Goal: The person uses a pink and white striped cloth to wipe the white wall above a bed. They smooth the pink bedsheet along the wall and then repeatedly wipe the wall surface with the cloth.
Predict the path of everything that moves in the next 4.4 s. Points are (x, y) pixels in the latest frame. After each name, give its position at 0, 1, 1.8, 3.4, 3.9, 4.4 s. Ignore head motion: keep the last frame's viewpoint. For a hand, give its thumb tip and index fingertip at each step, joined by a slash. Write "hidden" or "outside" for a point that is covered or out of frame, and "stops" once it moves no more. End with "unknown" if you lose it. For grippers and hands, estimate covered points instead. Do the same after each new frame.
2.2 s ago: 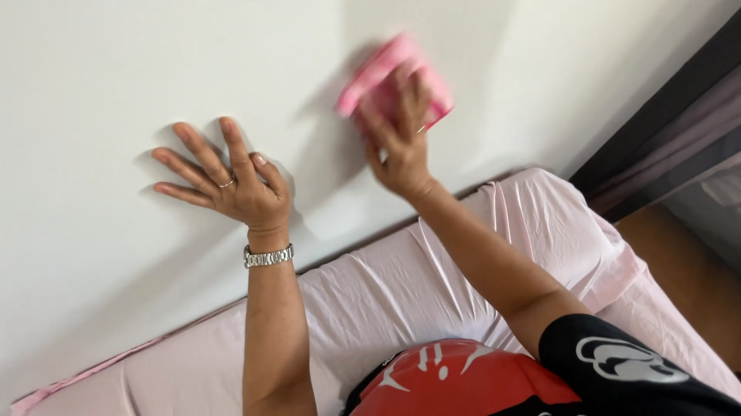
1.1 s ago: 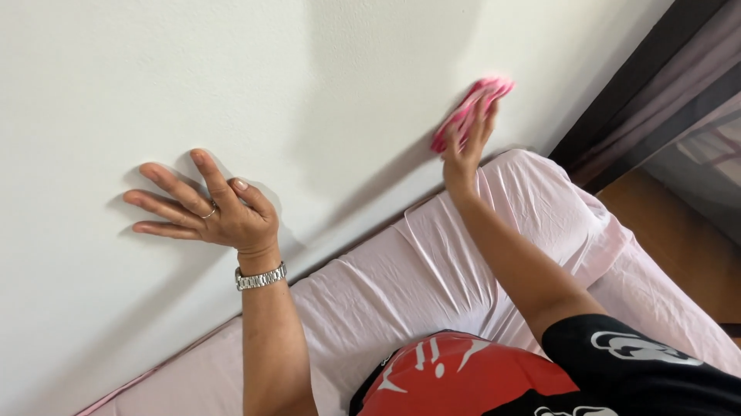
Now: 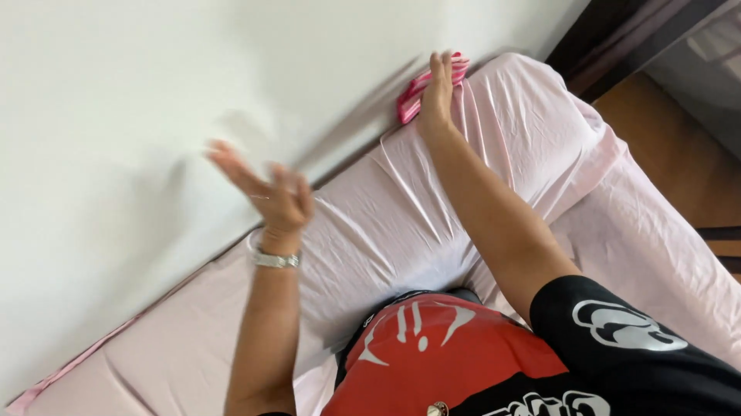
pink and white striped cloth: (428, 88) (449, 76) (430, 80) (188, 228) (211, 216) (220, 166)
left hand: (301, 179)/(274, 168) (339, 226)/(353, 205) (284, 228)/(284, 215) (190, 298)/(172, 297) unknown
right hand: (436, 55)/(449, 55) (457, 70)/(469, 60) (425, 83)/(450, 74) (203, 258)/(202, 239) (228, 215)/(203, 216) (220, 173)/(232, 155)

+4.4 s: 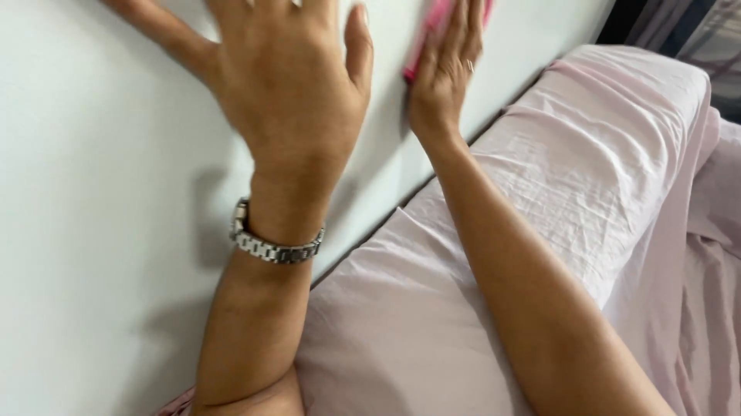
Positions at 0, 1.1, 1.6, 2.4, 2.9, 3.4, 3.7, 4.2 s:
pink and white striped cloth: (440, 23) (379, 35) (469, 93) (431, 61) (409, 62) (469, 69) (442, 58) (469, 69)
left hand: (349, 7)/outside (344, 69)/outside (372, 85)/outside (389, 61)/outside (393, 57)/outside (384, 60)/outside (381, 50)/(367, 6) (360, 67)/(354, 18)
right hand: (439, 32)/outside (359, 79)/(369, 24) (477, 95)/(491, 78) (425, 76)/(445, 32) (422, 64)/(422, 19) (455, 80)/(485, 43) (426, 82)/(461, 35) (462, 81)/(489, 42)

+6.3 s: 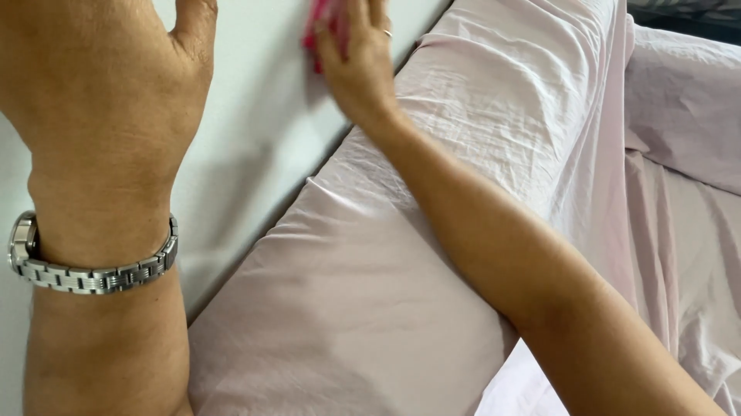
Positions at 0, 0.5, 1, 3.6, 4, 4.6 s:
pink and white striped cloth: (326, 25) (292, 17) (375, 51) (449, 315) (424, 269) (394, 217)
right hand: (323, 24)/outside (294, 28)/outside (378, 46)/(379, 12) (506, 327)/(466, 318) (518, 198)/(485, 188) (431, 229)/(384, 222)

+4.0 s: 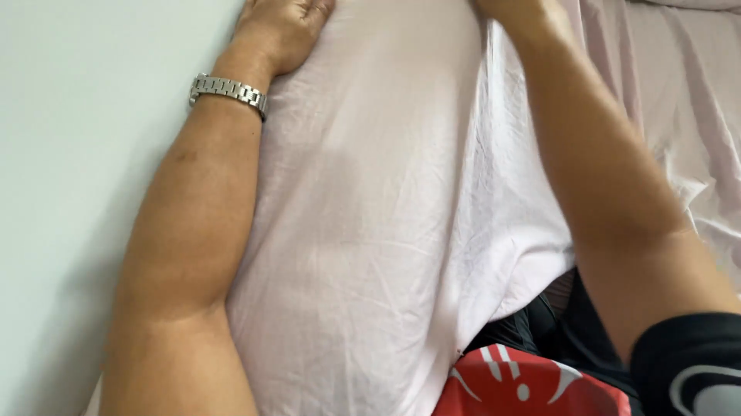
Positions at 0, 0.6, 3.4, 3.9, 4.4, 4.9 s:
pink and white striped cloth: (342, 165) (303, 119) outside outside outside outside
left hand: outside/(322, 3) (261, 82)/(233, 45) (305, 117)/(308, 68) (305, 150)/(282, 76) (239, 131)/(227, 105) outside
right hand: (431, 52)/(390, 50) (349, 121)/(294, 128) outside outside unknown

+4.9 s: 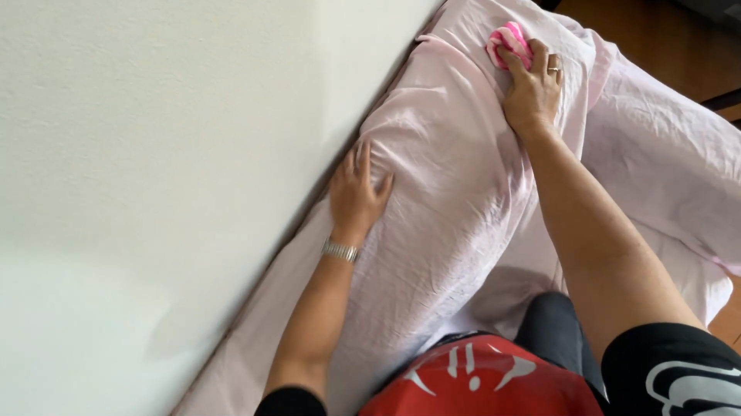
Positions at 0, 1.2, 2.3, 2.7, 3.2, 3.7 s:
pink and white striped cloth: (509, 46) (493, 17) (473, 128) (484, 126) (525, 117) outside
left hand: (390, 176)/(364, 143) (355, 242)/(320, 246) (415, 189)/(382, 172) (496, 233)/(466, 186) (493, 229)/(464, 185) (493, 225)/(465, 185)
right hand: (510, 83)/(498, 52) (513, 38)/(487, 23) (496, 142)/(474, 133) (498, 136)/(477, 125) (533, 140)/(534, 120) outside

